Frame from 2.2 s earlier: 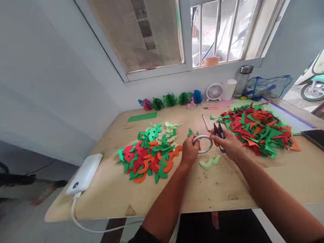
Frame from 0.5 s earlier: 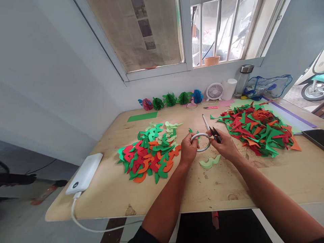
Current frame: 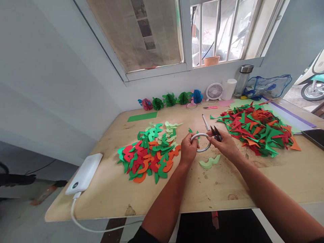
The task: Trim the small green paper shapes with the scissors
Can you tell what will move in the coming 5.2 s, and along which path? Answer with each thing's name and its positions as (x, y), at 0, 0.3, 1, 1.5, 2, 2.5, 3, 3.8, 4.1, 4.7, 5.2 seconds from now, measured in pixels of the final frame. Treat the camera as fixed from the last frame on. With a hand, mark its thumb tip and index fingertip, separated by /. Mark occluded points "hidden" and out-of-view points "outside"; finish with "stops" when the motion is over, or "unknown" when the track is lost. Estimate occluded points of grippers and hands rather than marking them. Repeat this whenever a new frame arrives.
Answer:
white tape roll: (201, 142) (200, 142) (199, 140) (200, 141) (202, 143) (196, 141) (193, 139) (205, 144) (206, 144) stops
black thread snip scissors: (217, 135) (218, 134) (222, 133) (219, 134) (219, 134) (215, 138) (214, 139) (226, 130) (226, 130) (225, 130) (223, 132)
left hand: (197, 138)/(199, 140) (196, 139)/(199, 139) (198, 135)/(198, 139) (199, 136)/(201, 138) (199, 135)/(201, 137) (192, 133)/(194, 133) (189, 132)/(191, 133) (202, 136)/(205, 136) (203, 136)/(207, 136) (210, 143)/(211, 136) (208, 145)/(211, 137)
right hand: (208, 138)/(207, 136) (213, 139)/(208, 136) (210, 135)/(209, 135) (206, 137)/(208, 136) (207, 135)/(209, 141) (204, 142)/(205, 144) (204, 143)/(206, 148) (216, 130)/(216, 135) (215, 130)/(215, 134) (215, 131)/(215, 136) (213, 133)/(214, 136)

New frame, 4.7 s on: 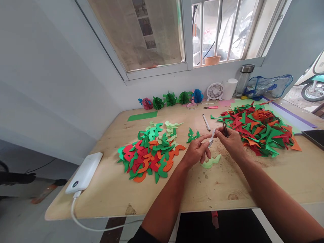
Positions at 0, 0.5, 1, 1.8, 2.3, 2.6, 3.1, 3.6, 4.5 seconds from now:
left hand: (210, 142)/(212, 136) (209, 144)/(212, 137) (209, 146)/(213, 138) (207, 143)/(211, 139) (205, 140)/(208, 138) stops
right hand: (215, 131)/(215, 135) (214, 132)/(214, 136) (213, 133)/(213, 137) (211, 135)/(212, 137) (210, 135)/(211, 137) (210, 135)/(210, 137) (209, 136)/(211, 137) (211, 135)/(211, 137) (214, 132)/(212, 135)

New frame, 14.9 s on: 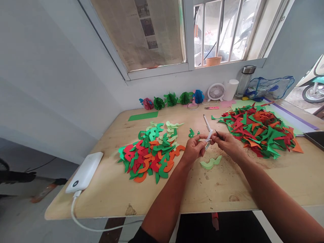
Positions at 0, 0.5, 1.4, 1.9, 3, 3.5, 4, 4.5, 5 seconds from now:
right hand: (210, 137)/(212, 143) (210, 136)/(211, 142) (212, 134)/(212, 138) (210, 137)/(211, 141) (214, 132)/(210, 140) (214, 132)/(212, 144) (214, 131)/(214, 144) stops

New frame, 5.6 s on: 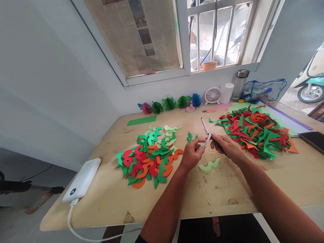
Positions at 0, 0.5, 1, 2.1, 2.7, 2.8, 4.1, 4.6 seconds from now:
right hand: (212, 133)/(212, 147) (211, 134)/(212, 148) (210, 135)/(211, 149) (209, 136)/(211, 150) (209, 136)/(211, 150) (209, 136)/(211, 150) (207, 139)/(211, 150) (207, 139)/(211, 150)

